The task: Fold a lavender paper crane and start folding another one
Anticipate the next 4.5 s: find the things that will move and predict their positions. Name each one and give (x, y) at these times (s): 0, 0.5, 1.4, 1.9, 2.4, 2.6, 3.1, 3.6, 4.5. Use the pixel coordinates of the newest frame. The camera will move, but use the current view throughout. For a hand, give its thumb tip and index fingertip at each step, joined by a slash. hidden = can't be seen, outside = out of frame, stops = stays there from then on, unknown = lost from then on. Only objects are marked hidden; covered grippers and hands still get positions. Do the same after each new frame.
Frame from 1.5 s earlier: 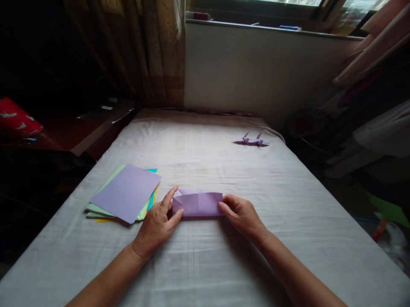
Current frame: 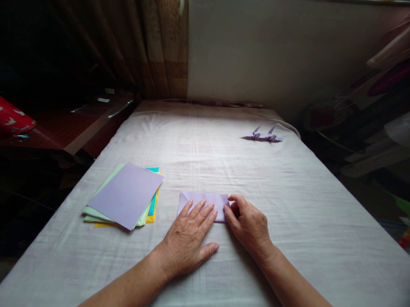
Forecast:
left hand: (218, 247)/(218, 213) (218, 246)/(217, 213) (218, 246)/(223, 221) (204, 250)/(210, 221) (177, 252)/(183, 220) (175, 251)/(180, 221) (197, 224)/(201, 206) (195, 225)/(199, 204) (194, 216)/(195, 195)
right hand: (229, 205)/(227, 201) (220, 212)/(224, 208) (229, 219)/(223, 201) (221, 239)/(219, 210) (219, 238)/(219, 209) (219, 238)/(218, 210) (220, 239)/(217, 210) (230, 245)/(223, 216) (221, 210)/(222, 191)

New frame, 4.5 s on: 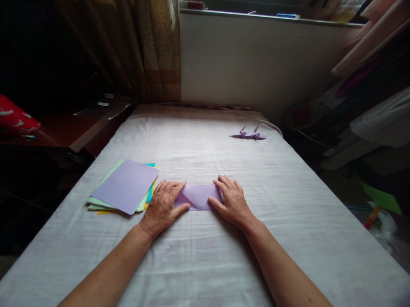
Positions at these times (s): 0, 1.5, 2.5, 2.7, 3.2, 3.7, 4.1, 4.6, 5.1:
creased lavender origami paper: (197, 197) (197, 190) (197, 188) stops
left hand: (187, 202)/(187, 184) (188, 214)/(190, 203) (190, 208)/(195, 206) (191, 202)/(193, 200) (204, 212)/(211, 205) (209, 220)/(212, 206) stops
right hand: (211, 197)/(212, 182) (224, 209)/(207, 199) (221, 203)/(219, 203) (222, 203)/(219, 204) (221, 199)/(220, 202) (229, 200)/(227, 203) (227, 198)/(228, 204) stops

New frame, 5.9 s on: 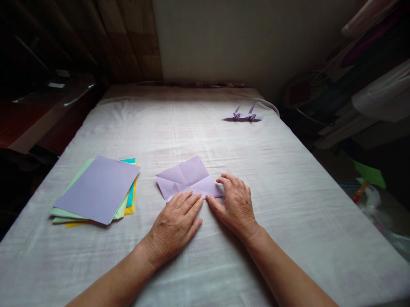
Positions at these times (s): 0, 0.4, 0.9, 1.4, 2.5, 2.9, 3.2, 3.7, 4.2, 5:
left hand: (200, 218)/(204, 199) (200, 218)/(204, 200) (199, 219)/(204, 201) (201, 218)/(205, 201) (164, 230)/(168, 206) (194, 218)/(196, 203) (192, 216)/(195, 199) (188, 211)/(187, 194) (191, 212)/(187, 193) (181, 206)/(186, 196)
right hand: (210, 194)/(216, 182) (213, 194)/(217, 183) (225, 190)/(226, 183) (216, 193)/(217, 181) unknown

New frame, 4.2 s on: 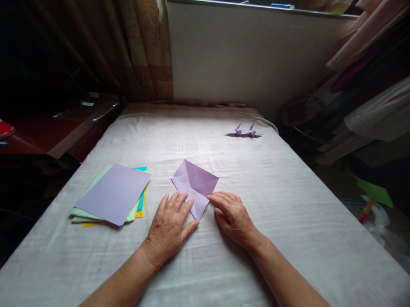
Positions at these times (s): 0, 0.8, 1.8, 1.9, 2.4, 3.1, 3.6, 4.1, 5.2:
left hand: (197, 219)/(193, 201) (188, 212)/(192, 203) (182, 215)/(186, 212) (182, 213)/(186, 213) (184, 216)/(186, 213) (188, 217)/(197, 204) (195, 224)/(198, 206) stops
right hand: (221, 209)/(207, 198) (220, 196)/(214, 198) (208, 190)/(208, 190) (208, 190)/(208, 190) (210, 188)/(209, 185) (210, 187)/(210, 187) (210, 187)/(211, 188) (209, 187)/(211, 190) (206, 190)/(210, 190)

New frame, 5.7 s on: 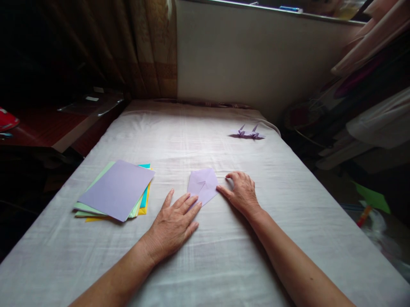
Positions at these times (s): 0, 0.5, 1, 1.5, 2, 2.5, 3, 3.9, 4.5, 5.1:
left hand: (199, 222)/(202, 206) (199, 225)/(202, 207) (183, 240)/(191, 222) (179, 245)/(187, 227) (174, 239)/(182, 226) (178, 241)/(187, 218) (177, 245)/(184, 223) (188, 240)/(194, 213) (188, 239)/(194, 213) (188, 235)/(193, 212)
right hand: (217, 185)/(225, 179) (200, 211)/(196, 190) stops

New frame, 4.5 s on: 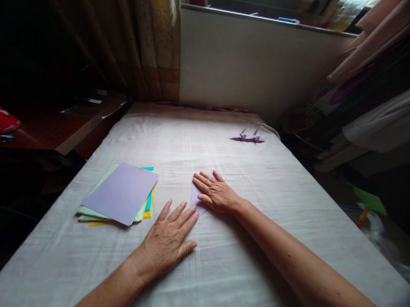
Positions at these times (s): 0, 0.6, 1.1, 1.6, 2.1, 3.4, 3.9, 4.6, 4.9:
left hand: (194, 243)/(199, 217) (193, 239)/(199, 215) (193, 238)/(198, 213) (193, 237)/(198, 209) (201, 233)/(200, 212) (193, 209)/(192, 209) (205, 214)/(215, 209) (210, 222)/(215, 206) (210, 223)/(215, 206)
right hand: (197, 197)/(191, 181) (220, 190)/(214, 181) (217, 193)/(210, 180) (226, 201)/(221, 203) (219, 213)/(215, 211) (225, 209)/(222, 211) (225, 205)/(227, 210) (229, 207)/(227, 211) (229, 207)/(227, 211)

